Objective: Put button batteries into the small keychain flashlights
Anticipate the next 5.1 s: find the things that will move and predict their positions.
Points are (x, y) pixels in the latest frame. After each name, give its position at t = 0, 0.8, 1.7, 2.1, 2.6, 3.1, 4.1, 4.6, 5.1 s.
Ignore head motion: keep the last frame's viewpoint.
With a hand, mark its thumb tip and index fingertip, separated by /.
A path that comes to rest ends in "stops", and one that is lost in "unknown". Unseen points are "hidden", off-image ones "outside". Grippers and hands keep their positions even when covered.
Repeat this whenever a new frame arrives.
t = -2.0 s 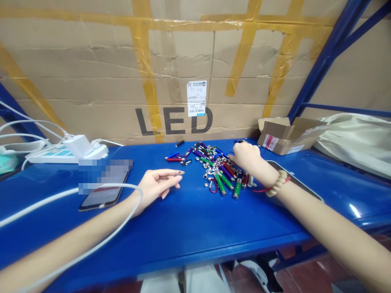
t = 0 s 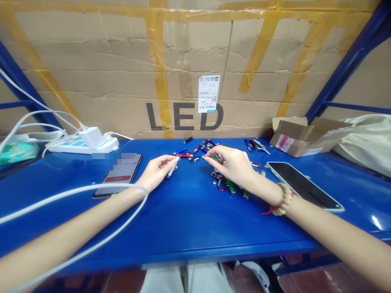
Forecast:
right hand: (207, 157)/(209, 159) (216, 153)/(218, 155) (211, 165)/(209, 166) (214, 161)/(212, 160) (213, 162)/(211, 162) (216, 157)/(215, 157) (225, 141)/(226, 143) (220, 149)/(221, 149) (238, 143)/(241, 146)

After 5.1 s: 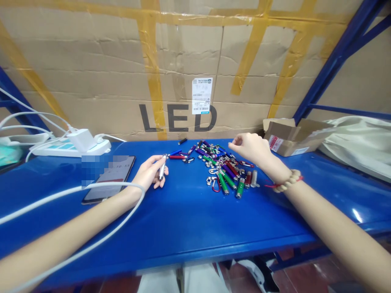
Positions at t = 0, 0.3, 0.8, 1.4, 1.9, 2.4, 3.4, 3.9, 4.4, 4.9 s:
silver carabiner clip: (213, 170) (213, 170) (213, 170) (213, 170) (213, 170) (213, 170) (213, 169) (205, 158) (207, 155) (213, 143)
left hand: (169, 157)/(168, 159) (171, 157)/(168, 160) (172, 157)/(169, 161) (170, 158)/(169, 161) (170, 158)/(169, 161) (171, 157)/(170, 161) (170, 157)/(170, 161) (172, 157)/(167, 160) (176, 161)/(173, 162) (179, 172)/(179, 170)
right hand: (231, 144)/(234, 147) (240, 156)/(239, 156) (234, 157)/(233, 157) (228, 151)/(229, 152) (226, 145)/(227, 147) (233, 153)/(230, 152) (217, 172)/(214, 169) (203, 160)/(206, 161) (203, 155)/(208, 157) (211, 144)/(213, 145)

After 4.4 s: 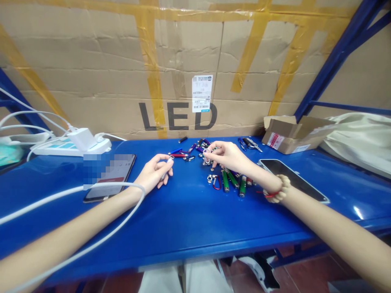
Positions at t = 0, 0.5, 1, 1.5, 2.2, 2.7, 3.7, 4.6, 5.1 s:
silver carabiner clip: (207, 153) (214, 141) (199, 169) (197, 166) (188, 178) (188, 182) (184, 175) (185, 179) (187, 169)
left hand: (177, 160)/(173, 160) (179, 170)/(180, 168) (174, 159)/(175, 162) (172, 156)/(170, 169) (184, 172)/(174, 175) (184, 175)/(174, 177) (185, 168)/(171, 171) (183, 171)/(172, 174) (182, 168)/(176, 175)
right hand: (203, 153)/(208, 155) (211, 142)/(214, 143) (199, 164)/(196, 163) (197, 162)/(195, 160) (187, 182)/(181, 175) (186, 186)/(191, 189) (185, 180)/(182, 179) (186, 184)/(189, 183) (190, 173)/(192, 178)

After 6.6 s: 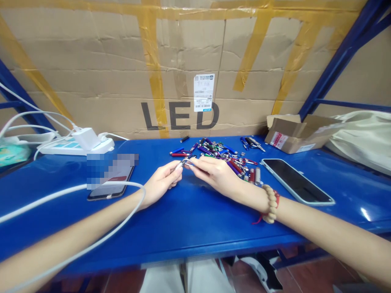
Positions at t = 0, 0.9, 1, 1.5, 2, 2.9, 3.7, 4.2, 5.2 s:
silver keychain flashlight: (180, 165) (218, 143) (225, 136) (252, 126) (264, 130) (267, 129) (259, 138) (258, 142) (255, 142)
silver carabiner clip: (188, 163) (228, 124) (233, 120) (265, 114) (270, 118) (276, 125) (269, 135) (267, 139) (263, 147)
left hand: (186, 167)/(182, 175) (184, 164)/(183, 166) (183, 164)/(183, 165) (184, 165)/(182, 165) (184, 168)/(182, 165) (182, 169)/(182, 166) (182, 170)/(183, 168) stops
right hand: (192, 169)/(187, 166) (230, 124)/(225, 129) (236, 119)/(231, 124) (258, 109)/(257, 115) (264, 124)/(263, 130) (280, 120)/(273, 126) (264, 131)/(269, 134) (268, 131)/(268, 133) (262, 146)/(260, 146)

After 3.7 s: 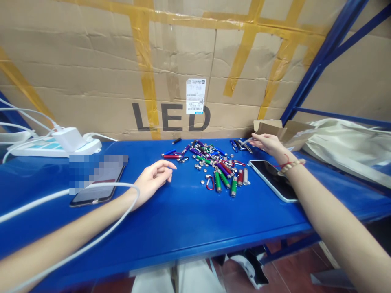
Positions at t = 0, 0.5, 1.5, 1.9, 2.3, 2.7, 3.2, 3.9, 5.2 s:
silver carabiner clip: (255, 138) (254, 142) (250, 149) (249, 149) (250, 149) (249, 148) hidden hidden (251, 149)
blue keychain flashlight: hidden hidden hidden hidden hidden hidden hidden (214, 145) (167, 171)
left hand: (174, 172)/(175, 170) (176, 173)/(176, 170) (176, 172)/(177, 171) (176, 170)/(177, 170) (176, 171)/(177, 171) (176, 170)/(177, 171) (174, 172)/(175, 170) (177, 171)/(177, 167) (177, 161)/(175, 171)
right hand: (251, 135)/(255, 137) (255, 134)/(254, 136) (249, 148)/(247, 148) (247, 148)/(243, 148) (251, 149)/(250, 146) (255, 149)/(253, 147) (238, 139)/(233, 137) (219, 150)/(217, 146) (203, 165)/(199, 162)

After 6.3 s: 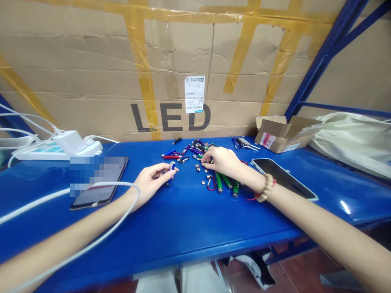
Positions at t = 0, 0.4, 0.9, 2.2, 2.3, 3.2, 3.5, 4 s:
small silver button battery: (203, 164) (189, 163) (178, 174) hidden hidden hidden hidden hidden
left hand: (179, 171)/(178, 171) (178, 176)/(179, 173) (179, 179)/(179, 178) (177, 174)/(177, 174) stops
right hand: (205, 163)/(204, 163) (191, 163)/(189, 162) (182, 176)/(178, 174) (209, 156)/(209, 157) (209, 162)/(212, 163) (205, 170)/(204, 170) stops

